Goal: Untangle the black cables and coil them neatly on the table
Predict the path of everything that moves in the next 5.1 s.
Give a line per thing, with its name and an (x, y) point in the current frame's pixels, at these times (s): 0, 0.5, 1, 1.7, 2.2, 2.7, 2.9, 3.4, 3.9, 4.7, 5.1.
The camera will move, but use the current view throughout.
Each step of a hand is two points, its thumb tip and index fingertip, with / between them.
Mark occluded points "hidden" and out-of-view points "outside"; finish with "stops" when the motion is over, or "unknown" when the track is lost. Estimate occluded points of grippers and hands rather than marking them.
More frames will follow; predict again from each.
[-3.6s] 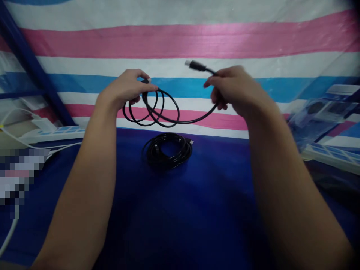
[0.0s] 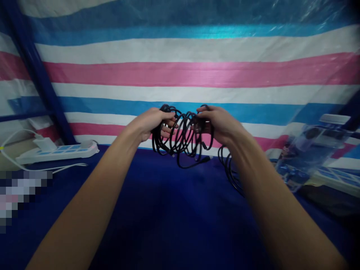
black HDMI cable: (201, 131) (245, 144) (233, 157) (216, 173) stops
black HDMI cable: (183, 137) (169, 157) (163, 154) (180, 151) stops
black HDMI cable: (164, 131) (133, 135) (110, 138) (133, 119) (162, 93) (177, 114) (188, 114) (193, 116) (185, 115) (192, 125) (181, 131)
right hand: (196, 116)/(197, 113) (234, 121)/(233, 122) (236, 135)/(237, 140) (223, 119)/(221, 118) (186, 133)/(186, 123) (218, 95)/(212, 97) (236, 78)/(227, 83) (219, 67)/(209, 84) (213, 89)/(209, 96) (212, 91)/(213, 101) (185, 92)/(189, 113)

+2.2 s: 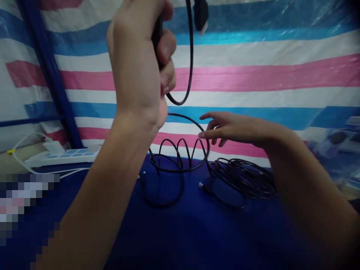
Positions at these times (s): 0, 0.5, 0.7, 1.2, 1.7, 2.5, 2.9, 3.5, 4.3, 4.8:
black HDMI cable: (177, 94) (193, 115) (206, 115) (212, 117) (198, 117) (206, 128) (197, 134) (166, 130) (183, 111) (164, 112)
left hand: outside/(166, 19) (180, 68)/(174, 82) (185, 80)/(180, 89) (203, 78)/(210, 89) (177, 93)/(183, 94) (186, 112)/(190, 115) (209, 87)/(206, 103) (172, 74)/(169, 68) (173, 115)/(167, 114) unknown
right hand: (199, 136)/(197, 126) (235, 96)/(228, 99) (255, 77)/(246, 83) (241, 64)/(229, 83) (231, 89)/(226, 97) (230, 92)/(230, 102) (201, 93)/(203, 115) (184, 152)/(185, 146) (214, 103)/(209, 112) (255, 111)/(250, 116)

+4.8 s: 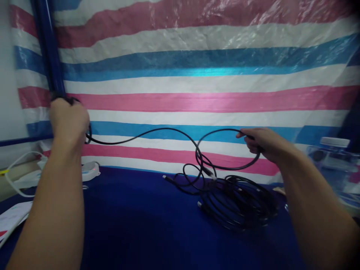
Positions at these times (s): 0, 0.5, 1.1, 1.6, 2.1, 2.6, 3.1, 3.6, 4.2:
black HDMI cable: (160, 131) (170, 137) (187, 146) (198, 127) (227, 147) (230, 148) (217, 137) (230, 139) (216, 147)
right hand: (240, 131)/(237, 136) (221, 170)/(222, 174) (199, 212)/(186, 187) (238, 146)/(221, 136) (236, 150)/(223, 147) (244, 132)/(237, 127) (228, 122)/(219, 125) (232, 123)/(229, 119) (224, 135)/(216, 134)

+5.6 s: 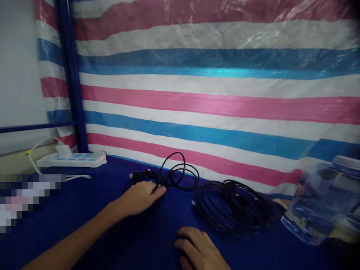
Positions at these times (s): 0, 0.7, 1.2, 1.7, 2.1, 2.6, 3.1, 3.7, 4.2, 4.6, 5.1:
black HDMI cable: (143, 184) (167, 231) (158, 249) (158, 257) (171, 252) (175, 236) (169, 262) (169, 268) outside (165, 269) (172, 269)
left hand: (161, 189)/(156, 189) (167, 210)/(167, 209) (167, 202)/(171, 201) (174, 208)/(183, 199) (169, 217)/(166, 220) (168, 198)/(171, 195) (168, 209)/(169, 209) (162, 221)/(163, 224) (165, 212)/(169, 206) (136, 212)/(161, 226) (134, 266)/(160, 265)

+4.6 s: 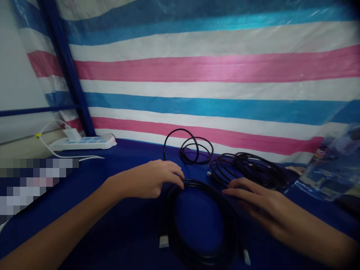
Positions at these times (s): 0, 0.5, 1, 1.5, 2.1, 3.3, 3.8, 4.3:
black HDMI cable: (189, 148) (189, 148) (189, 148) (189, 148) (189, 148) (192, 153) (212, 71) (235, 113)
black HDMI cable: (202, 221) (204, 223) (202, 221) (206, 222) (130, 172) (138, 166) stops
left hand: (159, 180)/(185, 191) (165, 222)/(189, 221) (171, 186)/(192, 181) (179, 189)/(178, 190) (124, 157)/(128, 156) (202, 171)/(198, 168) (233, 46)/(232, 45) (262, 65)/(255, 81)
right hand: (246, 202)/(221, 194) (249, 227)/(220, 222) (242, 206)/(218, 198) (236, 198)/(223, 190) (238, 200)/(225, 193) (237, 202)/(233, 208) (234, 185)/(226, 182) (308, 36)/(298, 14)

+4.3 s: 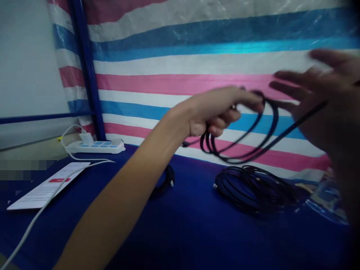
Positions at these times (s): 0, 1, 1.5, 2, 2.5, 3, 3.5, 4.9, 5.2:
black HDMI cable: (242, 131) (248, 122) (291, 110) (228, 120) (212, 122) (242, 144) (215, 158) (191, 158) (189, 174)
black HDMI cable: (165, 180) (165, 180) (165, 180) (165, 180) (165, 180) (165, 180) (165, 180) (192, 163) (190, 179)
left hand: (266, 97)/(260, 109) (243, 106)/(242, 93) (260, 92)/(259, 87) (221, 104)/(214, 104) (193, 118)/(196, 120) (222, 111)/(231, 136) (202, 137)/(198, 139) (181, 154)/(179, 153) (180, 175)/(175, 174)
right hand: (304, 75)/(295, 56) (255, 113)/(245, 113) unknown

